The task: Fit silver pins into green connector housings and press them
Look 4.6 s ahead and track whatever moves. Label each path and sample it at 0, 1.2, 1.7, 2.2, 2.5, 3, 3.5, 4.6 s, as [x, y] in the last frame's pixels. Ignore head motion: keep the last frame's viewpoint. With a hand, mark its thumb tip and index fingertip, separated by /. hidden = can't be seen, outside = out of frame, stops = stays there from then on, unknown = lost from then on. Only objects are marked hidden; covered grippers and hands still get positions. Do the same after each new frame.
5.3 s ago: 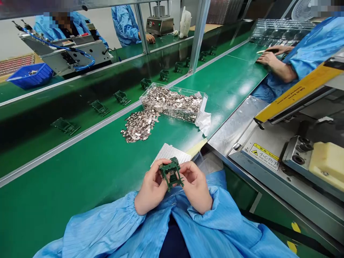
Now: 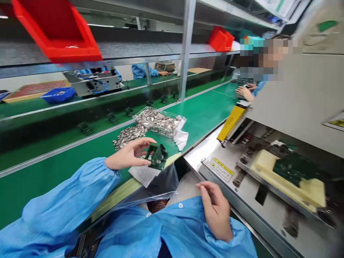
green connector housing: [156, 156] outside hidden hidden hidden hidden hidden hidden
green connector housing: hidden hidden hidden [55, 168] [78, 166] [83, 164] [123, 156] [139, 163]
left hand: [150, 162]/[155, 144] outside unknown

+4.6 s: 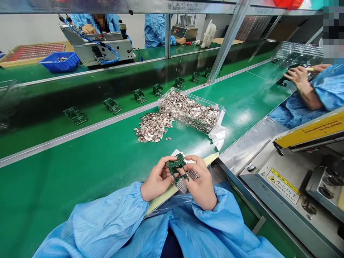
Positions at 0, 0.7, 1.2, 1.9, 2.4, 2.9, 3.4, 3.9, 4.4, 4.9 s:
green connector housing: [177, 168] [175, 170] [179, 178] [191, 161] [190, 160] [190, 159] [189, 161] [192, 161] [192, 163] [222, 202]
sheet of silver pins: [182, 174] [182, 174] [182, 174] [185, 181] stops
left hand: [178, 175]/[177, 160] [174, 169]/[174, 161] [181, 179]/[178, 168] [197, 165]/[190, 154] [195, 164]/[189, 154] [195, 165]/[188, 154] [189, 165]/[187, 153] [187, 165]/[188, 154] [187, 167]/[189, 156] [214, 199]/[218, 178]
right hand: [182, 169]/[182, 173] [177, 170]/[182, 171] [183, 177]/[188, 178] [193, 181]/[189, 191] [192, 184]/[189, 193] [188, 188]/[187, 195] [203, 171]/[202, 171] [191, 162]/[190, 164] [190, 162]/[194, 165] [234, 232]/[236, 187]

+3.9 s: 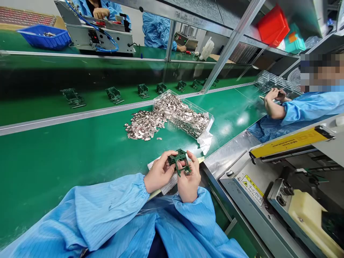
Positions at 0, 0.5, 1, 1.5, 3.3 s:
green connector housing: [334, 224] [334, 224] [334, 224] [338, 227] [201, 166]
green connector housing: [180, 162] [181, 164] [218, 209] outside outside
left hand: [175, 165]/[177, 154] [175, 167]/[178, 157] [197, 197]/[203, 178] outside [203, 178]/[214, 159]
right hand: [179, 162]/[178, 165] [178, 163]/[182, 166] [212, 227]/[218, 186] outside outside/[311, 249]

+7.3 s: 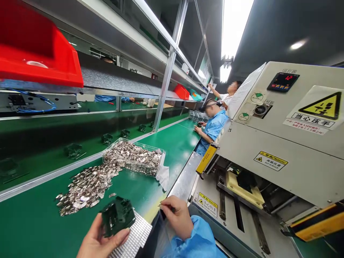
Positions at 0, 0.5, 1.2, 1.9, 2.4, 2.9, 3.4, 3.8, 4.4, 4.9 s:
green connector housing: hidden [122, 224] [125, 230] [121, 231] [121, 239] [124, 230] [137, 212] [136, 212] [136, 212] [139, 214]
sheet of silver pins: [133, 237] [133, 237] [133, 237] [133, 237] [133, 237] [133, 237] [131, 244] [130, 248] [116, 230] [116, 230]
right hand: [161, 206]/[158, 208] [139, 223]/[139, 226] [131, 227]/[131, 232] [122, 229]/[129, 231] [124, 235]/[132, 238] [150, 229]/[149, 233] [138, 242]/outside outside [144, 216]/[141, 217] [139, 215]/[140, 221]

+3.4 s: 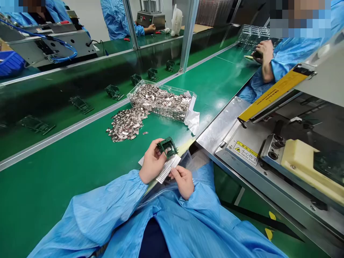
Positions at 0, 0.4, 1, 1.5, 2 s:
green connector housing: [168, 148] [167, 148] [167, 148] [170, 150] [176, 160]
sheet of silver pins: [166, 167] [166, 168] [149, 160] stops
left hand: [170, 150]/[165, 142] [169, 150]/[164, 141] [167, 152]/[165, 142] [166, 154]/[168, 144] [172, 162]/[174, 151]
right hand: [171, 167]/[170, 176] [170, 174]/[171, 183] [174, 152]/[172, 153] [170, 151]/[171, 155] [179, 170]/[183, 145]

